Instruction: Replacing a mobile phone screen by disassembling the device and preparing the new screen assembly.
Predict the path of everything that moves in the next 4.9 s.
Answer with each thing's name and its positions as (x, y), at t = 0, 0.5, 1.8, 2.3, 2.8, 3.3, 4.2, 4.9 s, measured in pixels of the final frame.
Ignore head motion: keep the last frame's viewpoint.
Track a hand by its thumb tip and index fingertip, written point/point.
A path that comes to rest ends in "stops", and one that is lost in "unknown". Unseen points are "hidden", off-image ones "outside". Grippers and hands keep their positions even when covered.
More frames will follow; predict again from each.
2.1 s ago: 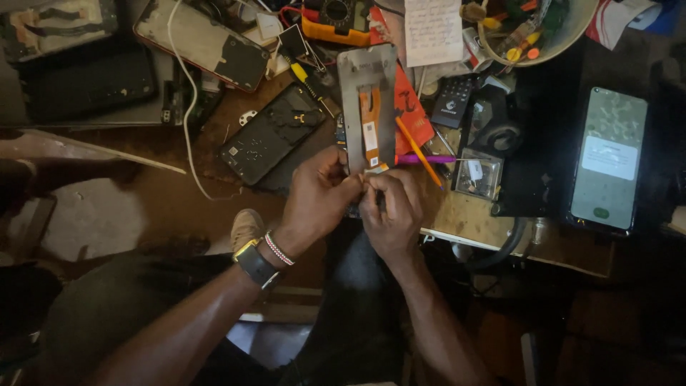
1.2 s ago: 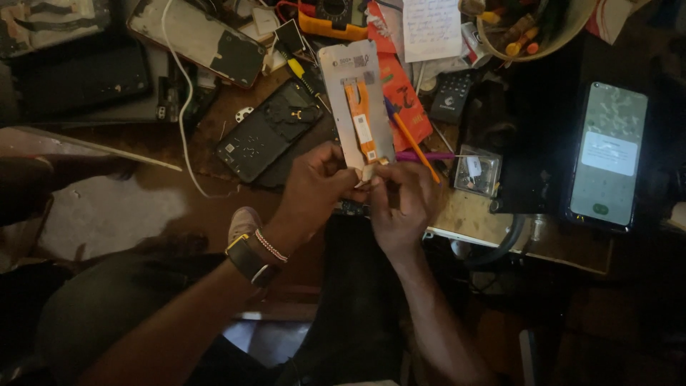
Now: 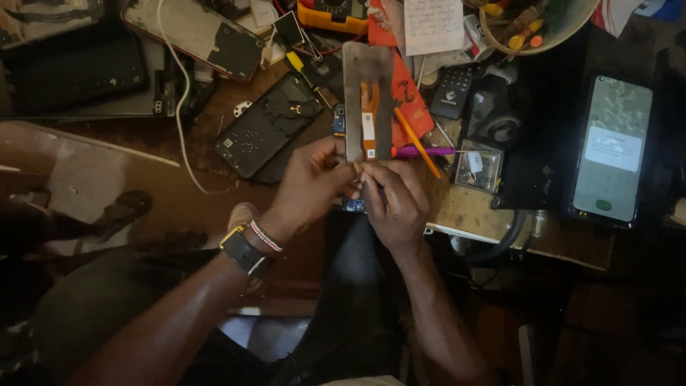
phone screen assembly with metal backing and orange flex cable: (368, 104) (373, 106) (367, 107) (364, 108) (369, 112) (379, 112) (371, 103) (377, 105)
left hand: (357, 165)/(362, 157) (357, 169)/(361, 166) (355, 167)/(355, 161) (355, 167)/(356, 164) (357, 171)/(357, 171) (366, 174)/(364, 170) (357, 163)/(363, 155) (366, 165)/(366, 152)
right hand: (365, 169)/(367, 160) (360, 172)/(361, 165) (366, 171)/(365, 163) (361, 172)/(360, 168) (361, 175)/(362, 179) (376, 176)/(374, 180) (392, 169)/(409, 144) (390, 165)/(401, 140)

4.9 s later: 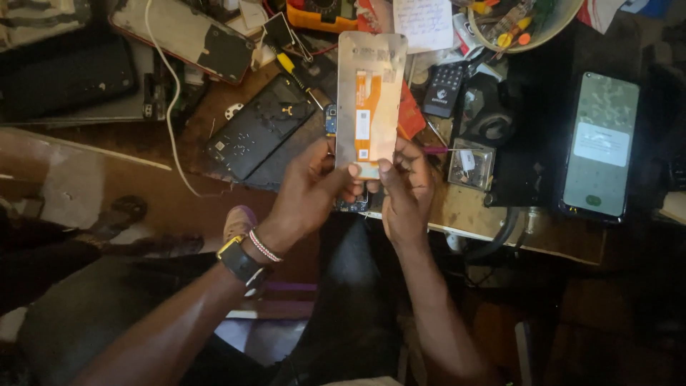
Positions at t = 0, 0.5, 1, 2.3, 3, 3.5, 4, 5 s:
right hand: (382, 164)/(392, 139) (390, 164)/(391, 139) (375, 171)/(380, 151) (364, 171)/(370, 159) (374, 159)/(369, 160) (370, 169)/(373, 158) (375, 160)/(370, 160) (382, 155)/(372, 159)

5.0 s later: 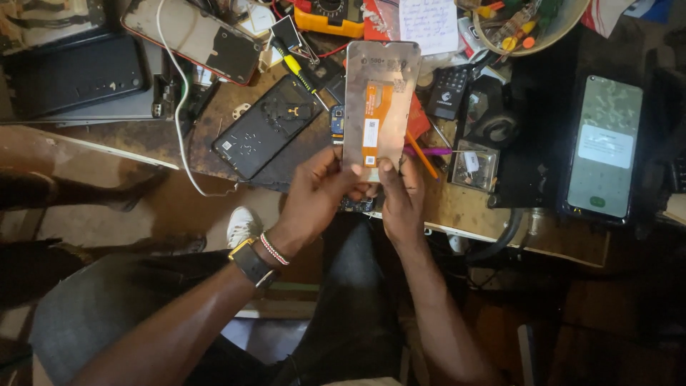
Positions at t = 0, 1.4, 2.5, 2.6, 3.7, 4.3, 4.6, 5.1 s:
phone screen assembly with metal backing and orange flex cable: (378, 112) (366, 116) (368, 116) (368, 118) (364, 119) (342, 129) (345, 132) (347, 134)
left hand: (359, 165)/(366, 155) (375, 171)/(362, 155) (369, 174)/(361, 160) (367, 175)/(359, 161) (360, 170)/(355, 161) (349, 118)/(337, 103) (350, 120)/(339, 104) (351, 126)/(343, 108)
right hand: (387, 156)/(377, 159) (381, 166)/(364, 164) (374, 178)/(367, 165) (370, 176)/(365, 169) (364, 176)/(357, 166) (354, 179)/(350, 183) (352, 179)/(346, 180) (356, 189)/(349, 193)

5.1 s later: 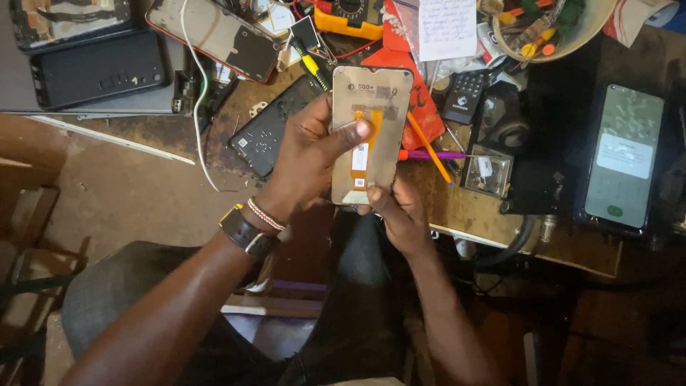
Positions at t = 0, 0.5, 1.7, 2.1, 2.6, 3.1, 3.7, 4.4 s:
phone screen assembly with metal backing and orange flex cable: (368, 135) (354, 132) (390, 164) (393, 162) (388, 166) (395, 164) (398, 160) (438, 151)
left hand: (375, 127)/(366, 110) (391, 145)/(348, 96) (405, 199)/(382, 138) (410, 204)/(393, 128) (412, 202)/(392, 132) (405, 192)/(383, 120) (380, 173)/(379, 102) (375, 179)/(376, 109)
right hand: (372, 190)/(365, 194) (368, 188)/(373, 171) (417, 190)/(421, 135) (421, 189)/(424, 131) (414, 184)/(411, 142) (424, 174)/(416, 184) (371, 206)/(381, 146) (414, 190)/(444, 127)

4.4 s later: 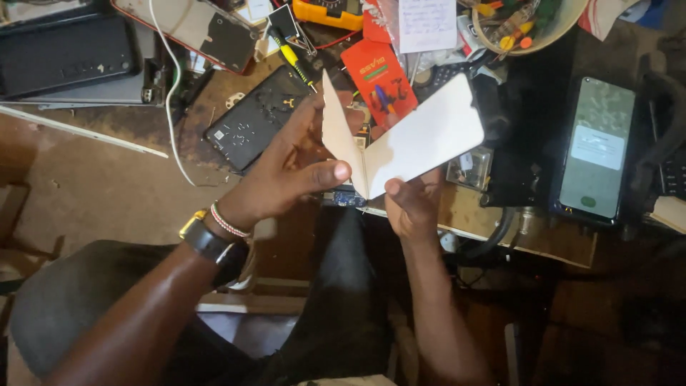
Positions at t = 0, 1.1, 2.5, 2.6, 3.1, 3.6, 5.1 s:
phone screen assembly with metal backing and orange flex cable: (413, 142) (423, 144) (430, 143) (429, 141) (432, 142) (422, 142) (393, 141)
left hand: (347, 169)/(349, 97) (359, 185)/(377, 149) (365, 211)/(386, 190) (367, 207)/(383, 194) (372, 202)/(380, 201) (348, 167)/(362, 153) (359, 150)/(373, 173)
right hand: (390, 182)/(420, 118) (413, 191)/(396, 140) (430, 187)/(399, 127) (430, 188)/(399, 128) (429, 187)/(412, 133) (409, 190)/(409, 134) (411, 169)/(386, 147)

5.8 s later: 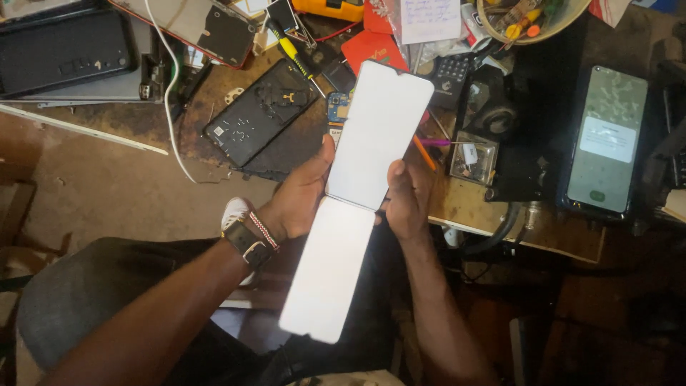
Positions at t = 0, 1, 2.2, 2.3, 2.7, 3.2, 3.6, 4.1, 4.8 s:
phone screen assembly with metal backing and orange flex cable: (377, 137) (387, 162) (392, 158) (390, 157) stops
left hand: (328, 141)/(379, 155) (350, 163)/(381, 177) (361, 149)/(377, 188) (363, 149)/(377, 188) (357, 149)/(371, 186) (354, 142)/(369, 180) (357, 141)/(371, 177) (354, 145)/(367, 182) (356, 146)/(371, 184)
right hand: (398, 167)/(370, 190) (420, 153)/(441, 142) (440, 149)/(450, 144) (438, 150)/(449, 143) (446, 152)/(457, 137) (448, 151)/(452, 144) (437, 151)/(451, 133) (439, 149)/(455, 131) (441, 149)/(450, 137)

